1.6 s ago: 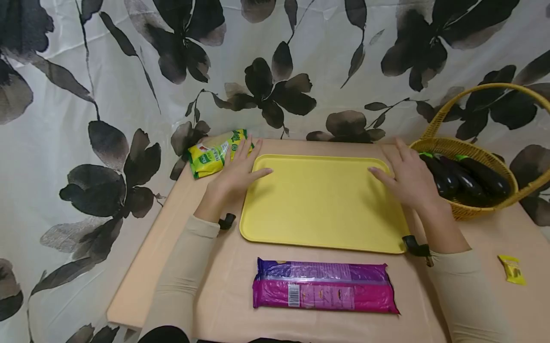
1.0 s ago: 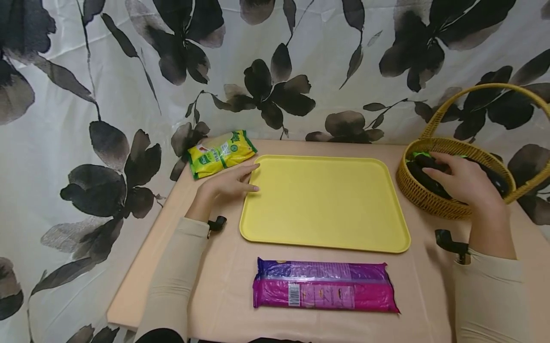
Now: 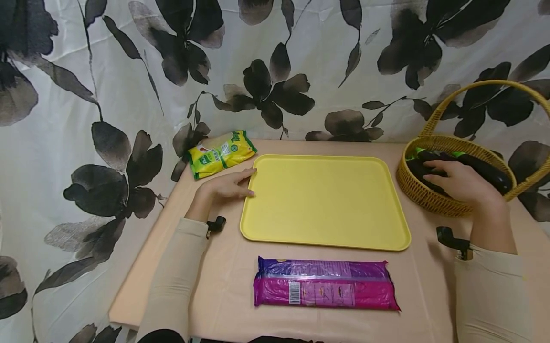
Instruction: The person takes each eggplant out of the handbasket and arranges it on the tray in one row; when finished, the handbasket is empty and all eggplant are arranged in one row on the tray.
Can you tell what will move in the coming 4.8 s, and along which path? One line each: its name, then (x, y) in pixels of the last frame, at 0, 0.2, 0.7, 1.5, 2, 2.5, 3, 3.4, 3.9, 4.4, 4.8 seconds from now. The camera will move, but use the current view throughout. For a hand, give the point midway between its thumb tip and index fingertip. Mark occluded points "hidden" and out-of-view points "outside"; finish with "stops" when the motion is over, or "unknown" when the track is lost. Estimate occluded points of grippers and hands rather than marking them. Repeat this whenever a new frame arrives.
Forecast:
small dark purple eggplant: (436, 163) (437, 162) (441, 162) (406, 159) (364, 154) (311, 170) (294, 182) (282, 189) (275, 191) (268, 191) (265, 191)
right hand: (426, 170) (428, 170) (428, 174) (402, 157) (358, 154) (304, 171) (285, 183) (274, 187) (266, 188) (260, 187) (257, 187)

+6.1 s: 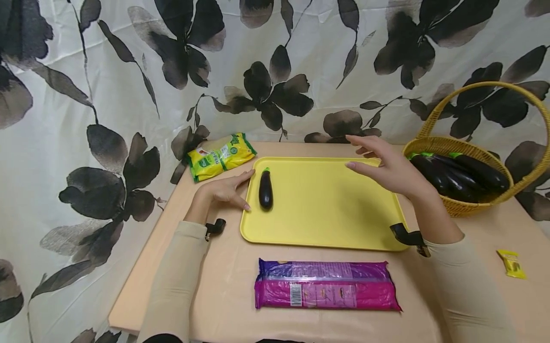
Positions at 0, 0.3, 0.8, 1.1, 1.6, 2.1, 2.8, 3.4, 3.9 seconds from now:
dark purple eggplant: (453, 176) (453, 176) (453, 176) (453, 176) (453, 176) (441, 166) (430, 162) (426, 148) (394, 150)
right hand: (347, 151) (369, 145) (404, 136) (418, 135) (428, 149) (426, 158) (427, 157) (426, 144) (392, 145)

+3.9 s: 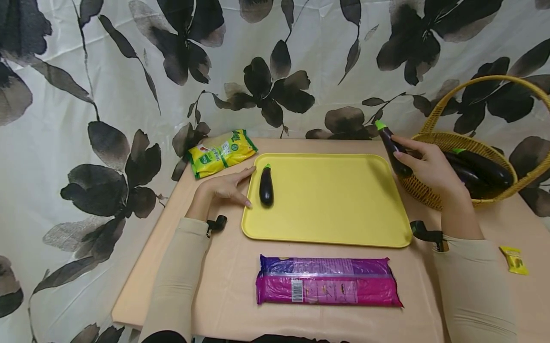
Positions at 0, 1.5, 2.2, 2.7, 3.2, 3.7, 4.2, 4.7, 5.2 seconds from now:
dark purple eggplant: (394, 152) (315, 175) (299, 185) (291, 190) (287, 191) (282, 192) stops
right hand: (394, 143) (308, 175) (287, 186) (277, 189) (273, 188) (272, 188) (271, 188) (271, 188) (283, 177)

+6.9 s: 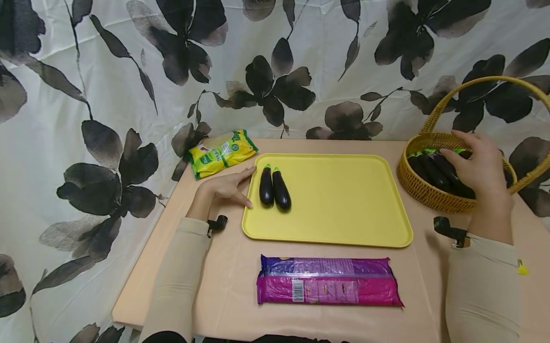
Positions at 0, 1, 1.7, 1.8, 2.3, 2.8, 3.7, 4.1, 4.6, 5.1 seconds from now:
dark purple eggplant: (481, 165) (474, 164) (465, 166) (464, 166) (454, 156) (434, 145) (377, 154) (360, 160) (342, 169) (327, 177)
right hand: (452, 136) (464, 152) (452, 160) (451, 161) (446, 149) (427, 138) (368, 146) (351, 155) (335, 168) (319, 176)

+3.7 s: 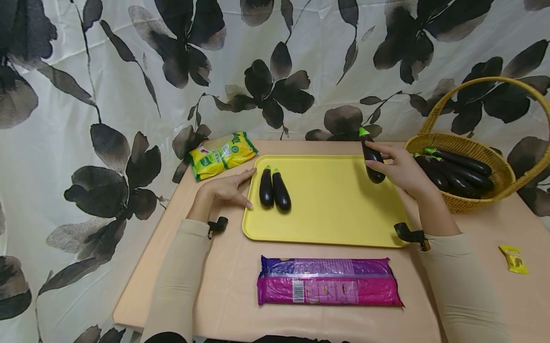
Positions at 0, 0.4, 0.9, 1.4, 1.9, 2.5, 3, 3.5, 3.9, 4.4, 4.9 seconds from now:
dark purple eggplant: (372, 159) (355, 165) (337, 173) (323, 180) (308, 187) (299, 192) (297, 193) stops
right hand: (366, 150) (348, 159) (332, 171) (317, 179) (301, 189) (291, 192) (287, 191) (290, 191) (290, 190) (290, 189) (312, 170)

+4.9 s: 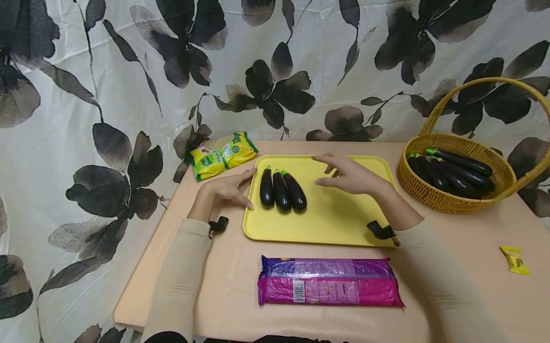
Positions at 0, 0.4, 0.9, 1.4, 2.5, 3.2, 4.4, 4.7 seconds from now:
dark purple eggplant: (432, 173) (432, 173) (432, 173) (432, 173) (428, 170) (426, 168) (423, 155) (421, 150)
right hand: (313, 170) (364, 148) (397, 140) (417, 149) (416, 160) (417, 161) (423, 150) (418, 146)

